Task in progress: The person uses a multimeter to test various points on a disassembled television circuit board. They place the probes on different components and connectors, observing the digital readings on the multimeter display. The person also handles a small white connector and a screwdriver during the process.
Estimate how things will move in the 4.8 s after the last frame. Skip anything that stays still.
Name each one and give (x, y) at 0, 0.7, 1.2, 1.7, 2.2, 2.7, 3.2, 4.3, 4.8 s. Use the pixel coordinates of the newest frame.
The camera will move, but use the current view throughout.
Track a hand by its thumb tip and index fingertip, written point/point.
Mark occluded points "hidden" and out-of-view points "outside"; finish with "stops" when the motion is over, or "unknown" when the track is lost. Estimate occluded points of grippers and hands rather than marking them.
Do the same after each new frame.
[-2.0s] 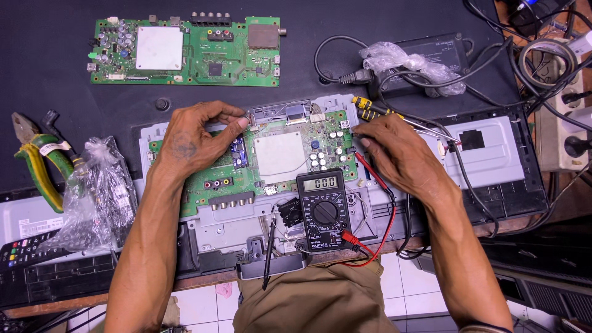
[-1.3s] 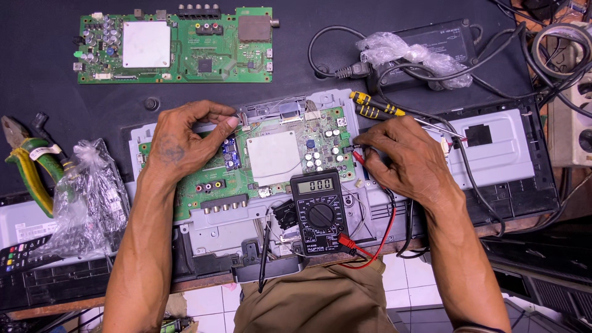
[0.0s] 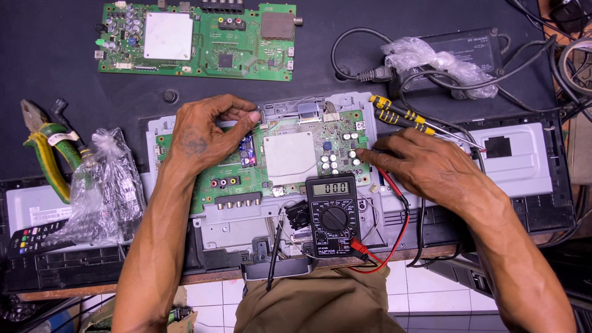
red multimeter probe: (386, 176) (386, 176) (381, 182) (382, 194) (382, 128) (380, 135) (407, 139) (409, 134) (385, 125)
black multimeter probe: (278, 240) (278, 240) (278, 240) (278, 240) (278, 240) (278, 240) (271, 260) (239, 254) (224, 215)
left hand: (255, 117)/(253, 111) (243, 105)/(247, 111) (243, 106)/(247, 111) (243, 107)/(246, 113) (244, 109)/(246, 113) (263, 171)/(270, 174) (258, 266)/(280, 256) (260, 242)/(266, 234) (253, 202)/(266, 204)
right hand: (397, 164)/(360, 150) (381, 172)/(369, 149) (388, 196)/(394, 181) (389, 208)/(382, 163) (374, 123)/(384, 98) (374, 132)/(370, 95) (398, 134)/(379, 93) (388, 123)/(366, 100) (374, 128)/(356, 105)

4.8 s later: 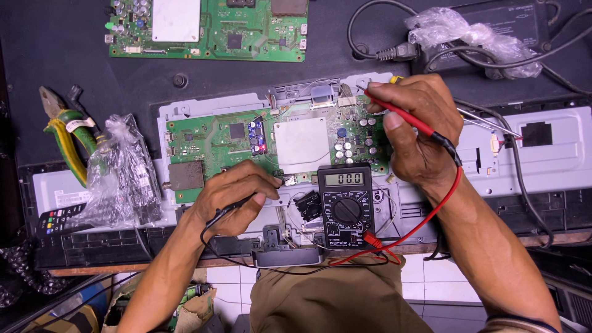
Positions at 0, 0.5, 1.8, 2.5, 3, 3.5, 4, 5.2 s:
red multimeter probe: (403, 115) (437, 92) (393, 104) (378, 113) (367, 104) (361, 100) (350, 96) (392, 84)
left hand: (261, 194)/(275, 195) (261, 195)/(270, 202) stops
right hand: (392, 115)/(372, 89) (424, 87)/(408, 72) (373, 104)/(367, 106) (361, 115)/(355, 117) (352, 110)/(349, 102) (348, 112)/(349, 109) (346, 108)/(357, 112) (375, 97)/(374, 88)

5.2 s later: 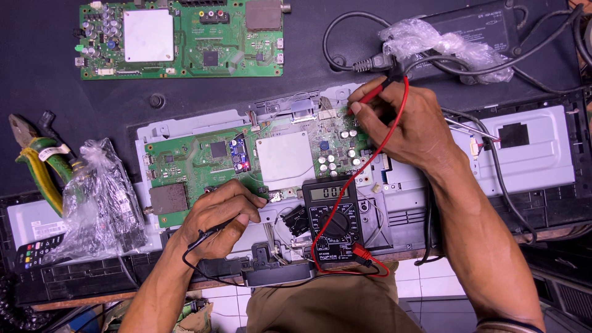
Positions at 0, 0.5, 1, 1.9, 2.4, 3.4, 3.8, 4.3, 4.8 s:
red multimeter probe: (370, 96) (366, 108) (372, 126) stops
right hand: (354, 109)/(352, 101) (348, 114)/(349, 110) (348, 128)/(352, 133) (350, 126)/(351, 133) stops

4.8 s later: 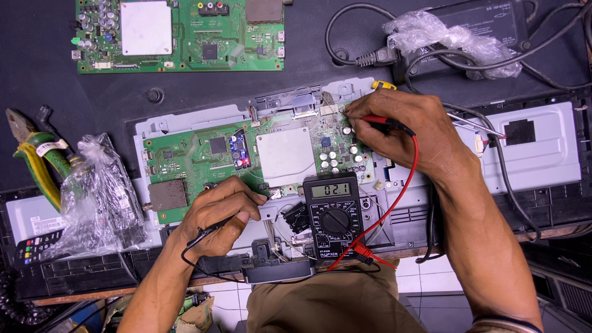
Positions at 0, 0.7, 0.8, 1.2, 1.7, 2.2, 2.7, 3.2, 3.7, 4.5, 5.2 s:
red multimeter probe: (376, 119) (363, 134) stops
right hand: (353, 121)/(354, 126) (343, 143)/(342, 141) (343, 142)/(342, 140) (342, 141)/(341, 140) (342, 141)/(341, 140) (343, 141)/(342, 142) (343, 140)/(342, 141) (343, 140)/(342, 139) stops

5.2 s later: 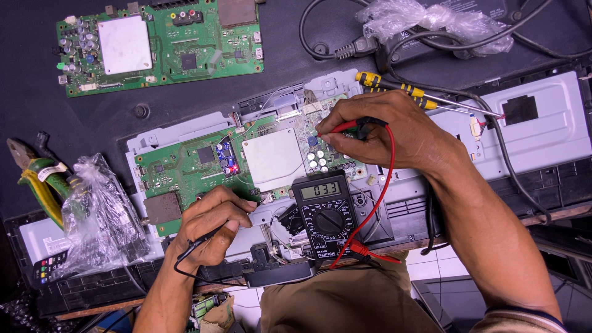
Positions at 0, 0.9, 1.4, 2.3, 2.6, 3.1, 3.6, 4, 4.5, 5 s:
black multimeter probe: (204, 238) (204, 235) (207, 235) (211, 235) (214, 233) (227, 232) (242, 226) (247, 231) stops
left hand: (235, 219)/(249, 228) (233, 219)/(245, 227) (235, 219)/(246, 227) (235, 219)/(250, 223) (237, 218)/(253, 222) (249, 215)/(265, 210) (267, 218)/(279, 209) (275, 219)/(281, 213) stops

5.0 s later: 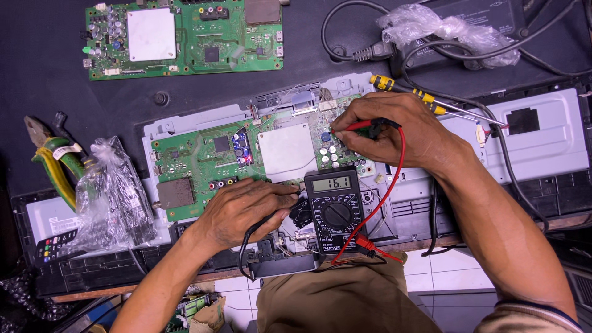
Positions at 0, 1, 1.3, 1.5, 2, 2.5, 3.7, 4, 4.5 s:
red multimeter probe: (359, 126) (360, 124) (360, 124) (360, 125) (349, 142) (346, 149) (346, 151) (349, 149) (331, 165)
right hand: (339, 135)/(341, 134) (339, 135)/(341, 132) (339, 134)/(340, 132) (339, 135)/(342, 133) (328, 151)/(330, 150) (325, 150)/(328, 154) (331, 151)/(335, 154) (331, 151)/(334, 153) (311, 169)/(305, 170)

